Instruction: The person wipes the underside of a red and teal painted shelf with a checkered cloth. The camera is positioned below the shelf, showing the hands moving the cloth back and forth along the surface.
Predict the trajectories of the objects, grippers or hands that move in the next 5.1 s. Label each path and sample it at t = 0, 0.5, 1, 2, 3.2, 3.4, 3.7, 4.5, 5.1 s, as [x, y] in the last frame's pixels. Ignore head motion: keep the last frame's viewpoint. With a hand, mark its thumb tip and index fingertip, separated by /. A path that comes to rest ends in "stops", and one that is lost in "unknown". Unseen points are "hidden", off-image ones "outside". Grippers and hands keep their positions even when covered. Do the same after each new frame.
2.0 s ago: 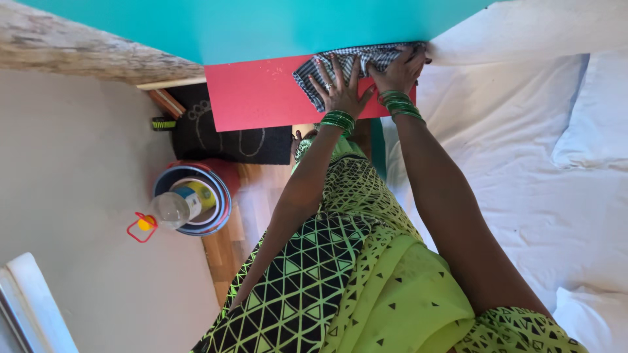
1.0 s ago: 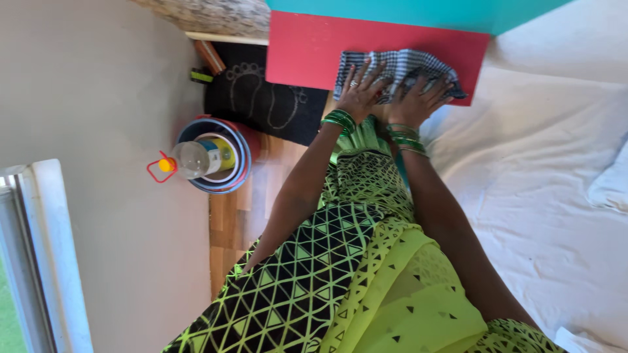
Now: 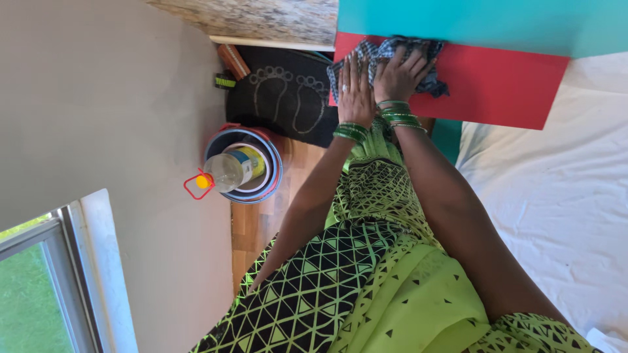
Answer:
checkered cloth: [385, 61] [345, 54] [356, 65] [456, 90] [474, 85] [476, 92] [465, 97] [358, 78] [337, 53]
left hand: [369, 89]/[361, 57] [356, 98]/[331, 74] [359, 102]/[346, 77] [457, 121]/[460, 94] [483, 106]/[494, 76] [479, 112]/[494, 84] [426, 97]/[471, 91] [329, 82]/[362, 57] [324, 87]/[307, 57]
right hand: [381, 62]/[403, 49] [334, 65]/[330, 41] [351, 74]/[348, 51] [463, 92]/[486, 67] [497, 83]/[514, 68] [495, 93]/[520, 81] [476, 96]/[515, 97] [367, 95]/[393, 74] [324, 76]/[318, 54]

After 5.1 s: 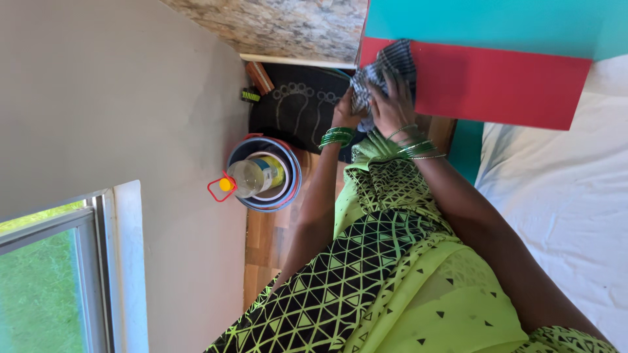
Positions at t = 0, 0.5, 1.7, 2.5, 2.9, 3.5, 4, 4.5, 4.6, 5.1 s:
checkered cloth: [383, 78] [382, 84] [382, 79] [426, 99] [444, 98] [413, 108] [441, 100] [416, 115] [413, 114] [402, 120]
left hand: [367, 109]/[352, 82] [371, 102]/[372, 68] [371, 121]/[349, 106] [423, 135]/[418, 106] [424, 129]/[438, 107] [414, 134]/[392, 110] [396, 117]/[390, 112] [419, 136]/[418, 115] [418, 133]/[414, 112] [412, 136]/[394, 107]
right hand: [371, 100]/[367, 79] [371, 99]/[368, 68] [370, 97]/[371, 69] [427, 101]/[442, 76] [444, 110]/[459, 86] [420, 116]/[419, 110] [463, 104]/[476, 102] [435, 137]/[460, 108] [431, 138]/[456, 111] [414, 136]/[441, 112]

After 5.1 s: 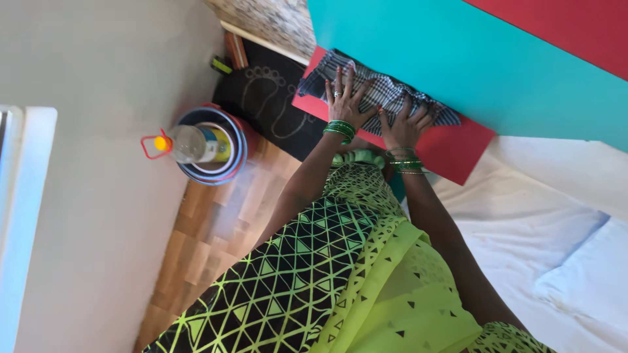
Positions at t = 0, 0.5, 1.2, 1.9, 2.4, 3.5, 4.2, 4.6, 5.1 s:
checkered cloth: [375, 92] [352, 92] [421, 121] [441, 130] [409, 100] [444, 229] [588, 318] [591, 301] [493, 292]
left hand: [380, 108]/[371, 78] [348, 109]/[339, 85] [413, 140]/[421, 112] [442, 158]/[453, 135] [406, 122]/[411, 102] [438, 218]/[446, 211] [594, 315]/[625, 323] [589, 300]/outside [522, 299]/[535, 299]
right hand: [382, 111]/[410, 95] [349, 113]/[360, 91] [431, 131]/[455, 114] [458, 144]/[485, 131] [415, 115]/[434, 101] [454, 231]/[461, 234] [560, 331]/[570, 324] [565, 306]/[564, 298] [504, 315]/[482, 291]

